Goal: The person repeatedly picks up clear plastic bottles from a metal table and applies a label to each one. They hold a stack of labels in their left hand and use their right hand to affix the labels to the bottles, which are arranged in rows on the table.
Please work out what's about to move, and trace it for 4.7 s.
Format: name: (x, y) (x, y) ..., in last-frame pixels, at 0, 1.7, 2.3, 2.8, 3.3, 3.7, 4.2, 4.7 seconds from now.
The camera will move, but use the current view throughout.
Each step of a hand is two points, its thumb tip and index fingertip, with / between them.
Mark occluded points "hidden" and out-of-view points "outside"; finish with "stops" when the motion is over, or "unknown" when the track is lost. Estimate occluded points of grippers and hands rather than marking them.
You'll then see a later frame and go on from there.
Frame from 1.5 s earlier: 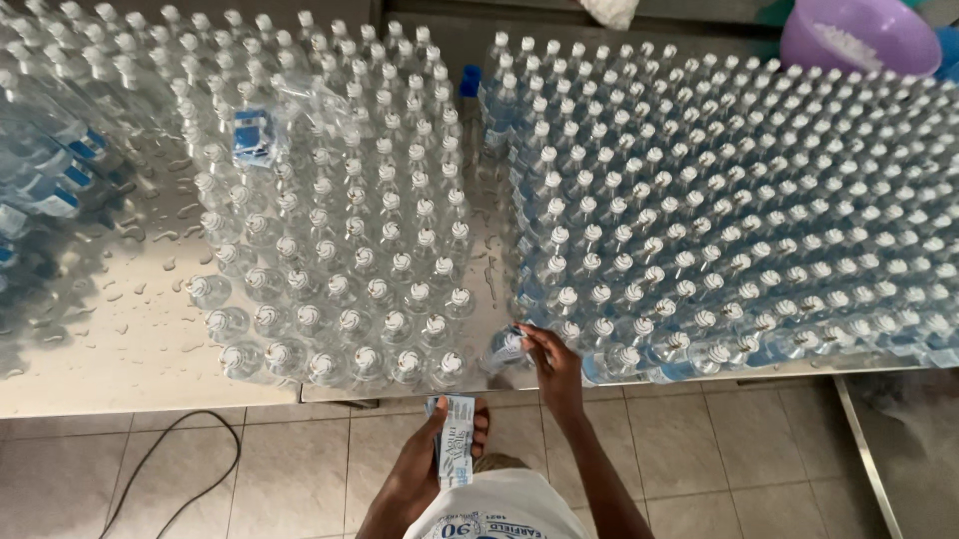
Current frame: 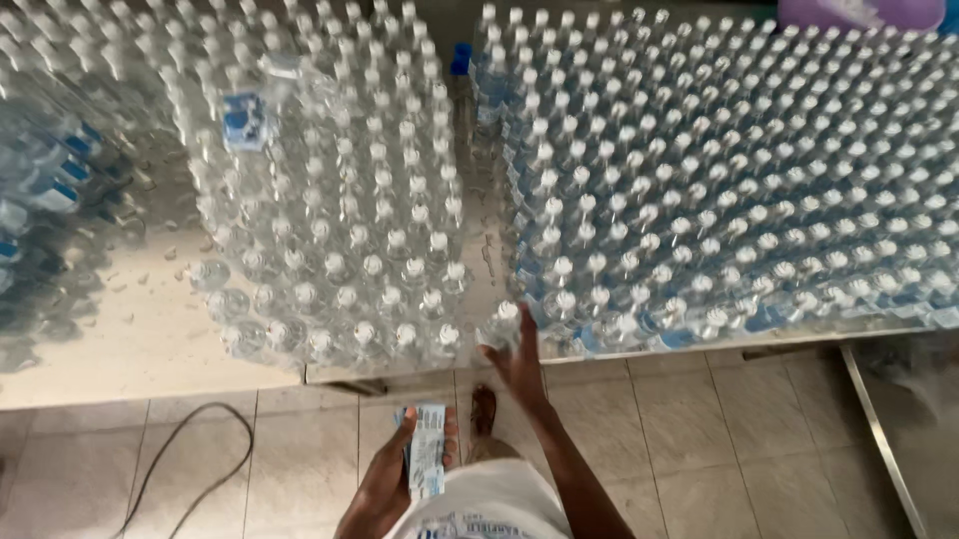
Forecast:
stack of blue and white labels: (426, 449) hidden hidden (429, 436) (440, 469) (453, 477) (457, 447) (447, 432)
clear plastic bottle: (501, 323) (488, 115) stops
clear plastic bottle: hidden (413, 39) (462, 98) (498, 263) (494, 312) stops
blue and white label sleeve: (494, 335) hidden (486, 134) stops
blue and white label sleeve: hidden hidden hidden hidden hidden hidden (493, 345) (492, 319)
right hand: (486, 355)/(523, 312) (397, 32)/(406, 19) (440, 65)/(443, 55) (501, 258)/(501, 249) (456, 445)/(444, 404) (459, 438)/(450, 413) (517, 337)/(511, 331) (521, 328)/(522, 307)

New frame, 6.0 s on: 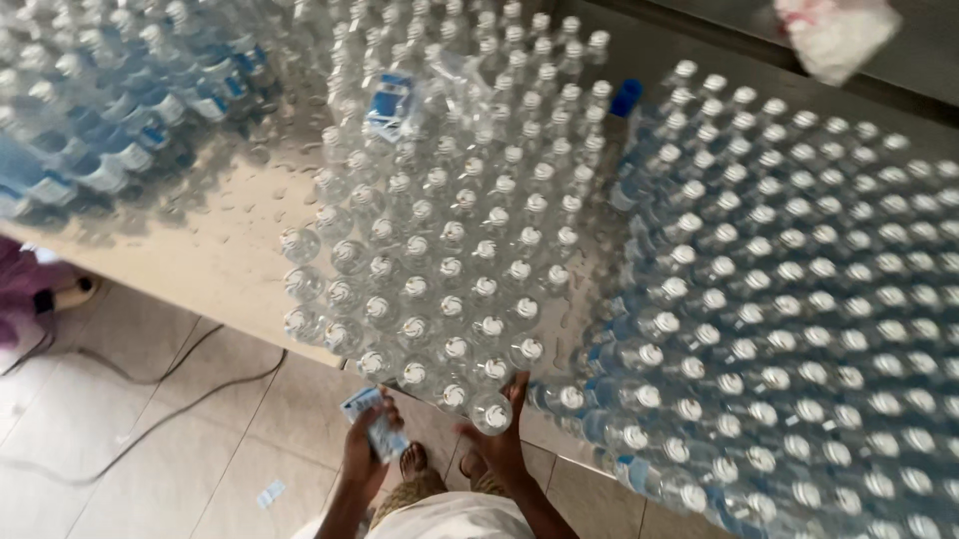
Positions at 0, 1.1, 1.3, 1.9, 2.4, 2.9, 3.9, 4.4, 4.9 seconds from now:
stack of blue and white labels: (376, 424) (339, 365) (338, 358) (322, 345) (311, 337) (377, 434) (430, 512) (419, 504) (405, 502)
left hand: (385, 413)/(386, 396) (353, 361)/(327, 357) (347, 357)/(337, 351) (333, 337)/(292, 338) (322, 343)/(285, 333) (383, 413)/(377, 401) (447, 475)/(470, 510) (430, 476)/(463, 503) (413, 478)/(447, 503)
right hand: (459, 430)/(529, 378) (447, 407)/(517, 376) (445, 400)/(514, 376) (447, 388)/(479, 372) (460, 390)/(494, 380) (445, 413)/(541, 371) (452, 483)/(455, 466) (549, 432)/(561, 401) (517, 406)/(564, 396)

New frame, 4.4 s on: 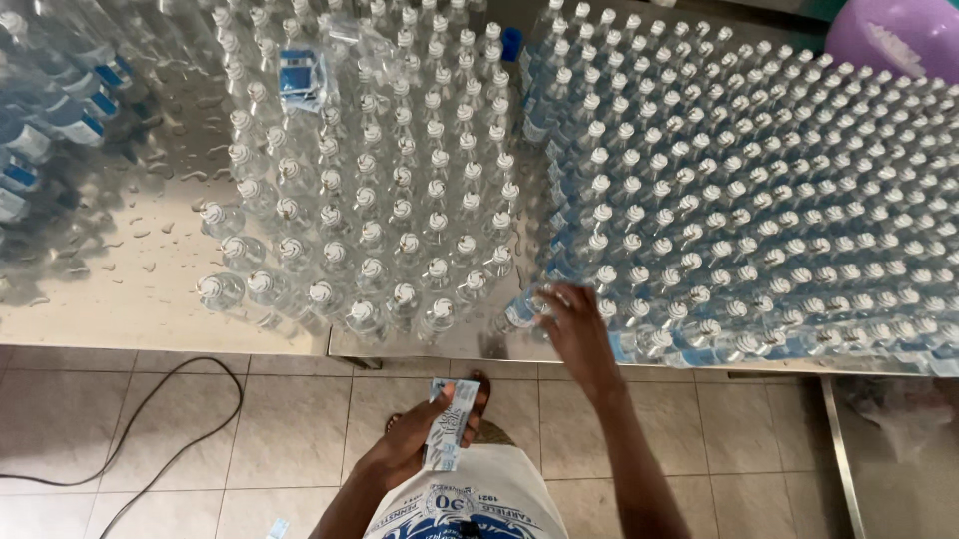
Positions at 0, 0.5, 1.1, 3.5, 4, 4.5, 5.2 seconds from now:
stack of blue and white labels: (448, 424) (436, 424) (428, 437) hidden hidden (435, 411) (485, 414)
clear plastic bottle: (530, 307) (531, 307) (530, 307) (543, 134) stops
clear plastic bottle: hidden hidden hidden (481, 45) (514, 103) (527, 237) (534, 297)
blue and white label sleeve: (523, 311) (523, 313) (520, 314) (536, 150) stops
left hand: (450, 396)/(485, 411) (437, 399)/(472, 414) (429, 408)/(464, 423) unknown
right hand: (536, 331)/(538, 302) (500, 327)/(536, 306) (499, 325)/(527, 308) (465, 34)/(470, 28) (509, 86)/(508, 84) (531, 237)/(531, 233) (501, 394)/(495, 355)

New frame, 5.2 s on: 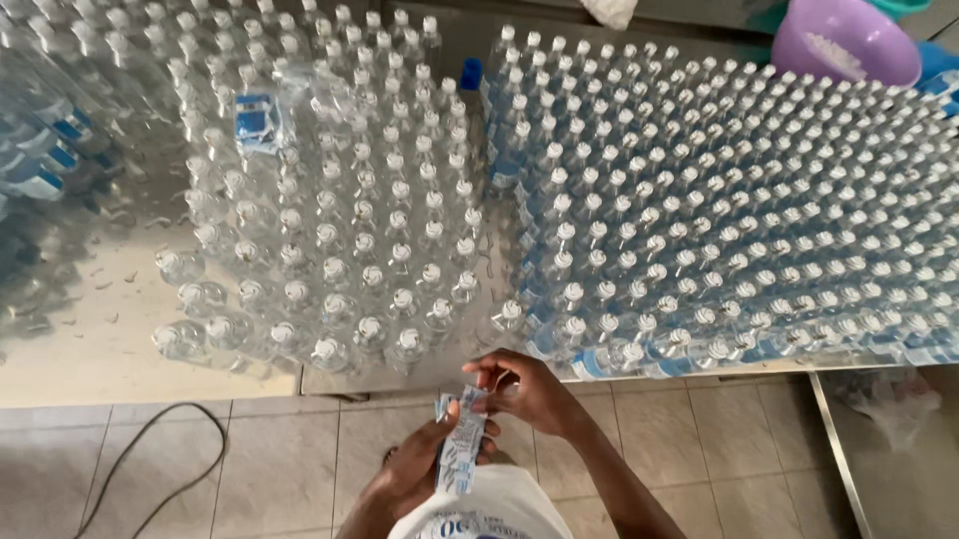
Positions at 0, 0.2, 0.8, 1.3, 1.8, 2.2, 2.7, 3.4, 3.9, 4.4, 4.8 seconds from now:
stack of blue and white labels: (460, 442) (470, 436) (464, 406) (455, 417) (436, 439) (434, 441) (448, 420) (435, 421) (437, 426) (456, 450) (452, 460)
clear plastic bottle: (505, 319) (505, 319) (505, 319) (507, 316) (497, 326) (499, 321) (508, 232) (513, 177) stops
clear plastic bottle: hidden hidden hidden hidden hidden hidden hidden (455, 122) (497, 202) (492, 336) (501, 333)
blue and white label sleeve: hidden hidden (500, 322) (500, 325) (487, 336) (488, 333) (496, 269) (507, 192) stops
left hand: (456, 414)/(491, 426) (471, 407)/(506, 431) (455, 374)/(498, 380) (446, 383)/(488, 390) (427, 405)/(469, 409) (423, 407)/(465, 409) (433, 389)/(476, 390) (412, 400)/(451, 390) (426, 403)/(460, 395) (452, 423)/(491, 427) (451, 434)/(481, 442)
right hand: (474, 420)/(466, 380) (487, 411)/(479, 379) (525, 317)/(521, 302) (499, 350)/(536, 309) (476, 348)/(512, 306) (490, 352)/(538, 308) (524, 229)/(498, 210) (434, 111)/(446, 114) (490, 194)/(490, 191) (498, 339)/(502, 306) (467, 435)/(469, 422)

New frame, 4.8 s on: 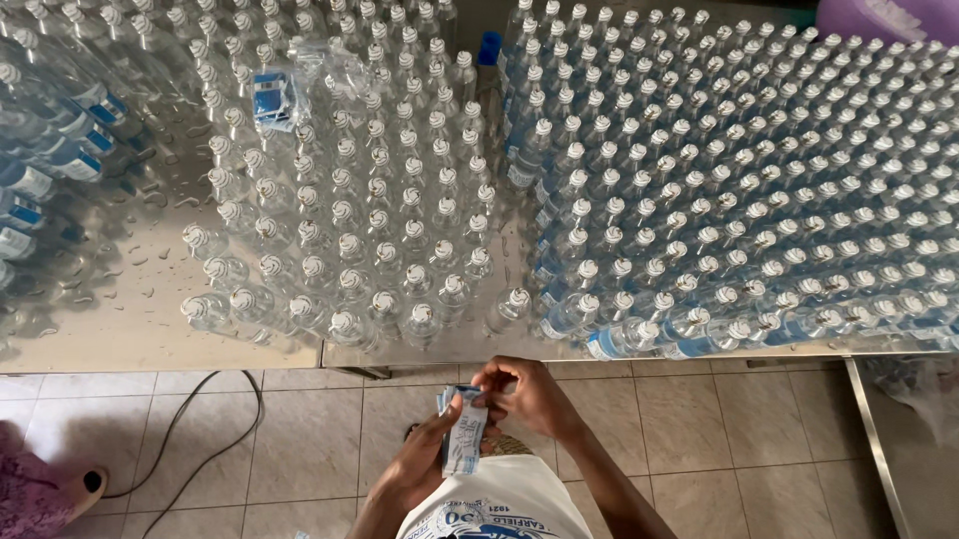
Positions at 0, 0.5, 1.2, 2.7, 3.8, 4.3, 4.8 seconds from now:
stack of blue and white labels: (462, 431) (461, 411) (462, 401) (465, 387) (453, 389) (460, 409) (460, 425)
clear plastic bottle: (508, 310) (508, 310) (512, 304) (523, 212) hidden (531, 178) (531, 178)
clear plastic bottle: hidden hidden hidden hidden (507, 204) (500, 311) (500, 311)
blue and white label sleeve: hidden (489, 354) (508, 308) (519, 222) hidden (524, 193) (524, 193)
left hand: (460, 406)/(491, 415) (457, 389)/(498, 401) (460, 380)/(495, 389) (459, 364)/(492, 364) (445, 369)/(476, 365) (453, 388)/(490, 391) (455, 400)/(494, 411)
right hand: (476, 407)/(478, 395) (509, 351)/(500, 339) (517, 339)/(538, 304) (542, 209)/(513, 192) (513, 201)/(504, 191) (511, 328)/(506, 290) (479, 395)/(476, 368)

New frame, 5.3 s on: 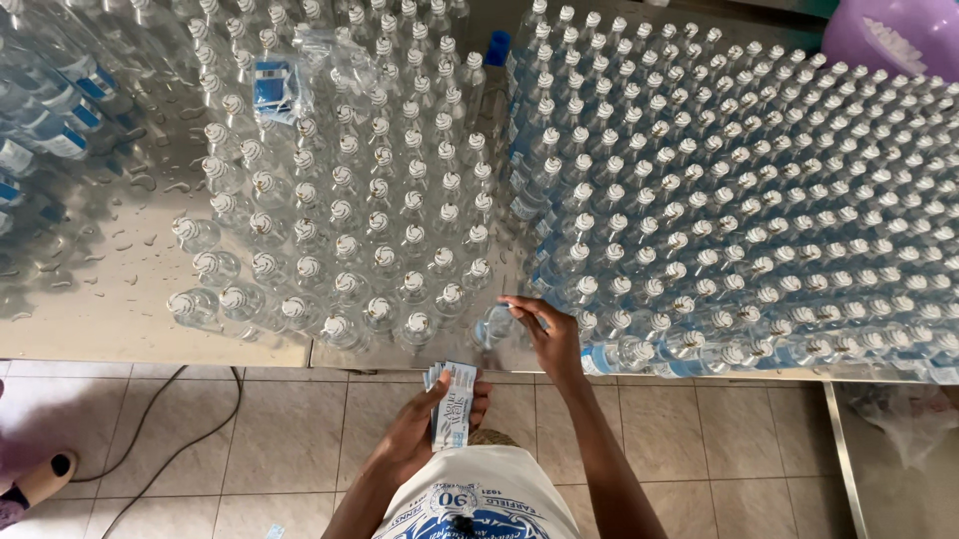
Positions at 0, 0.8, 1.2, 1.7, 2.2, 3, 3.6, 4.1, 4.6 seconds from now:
stack of blue and white labels: (451, 406) (447, 407) (430, 415) (435, 413) (449, 399) (429, 411) (437, 429) (455, 440) (461, 431)
clear plastic bottle: (498, 320) (496, 323) (492, 326) (489, 324) (529, 218) stops
clear plastic bottle: hidden hidden hidden hidden hidden (491, 121) (503, 289) (509, 325) (509, 325)
blue and white label sleeve: (496, 322) (491, 330) (483, 335) (482, 333) (524, 232) stops
left hand: (448, 383)/(489, 396) (445, 387)/(476, 390) (427, 393)/(458, 397) (434, 389)/(465, 395) (445, 377)/(478, 380) (415, 388)/(445, 388) (435, 408)/(468, 411) (456, 419)/(479, 426) (458, 403)/(495, 413)
right hand: (514, 321)/(506, 306) (481, 349)/(519, 300) (470, 351)/(504, 309) (492, 344)/(483, 312) (542, 213)/(535, 196) (498, 119)/(487, 99) (516, 294)/(513, 291) (468, 424)/(465, 401) (488, 404)/(481, 391)

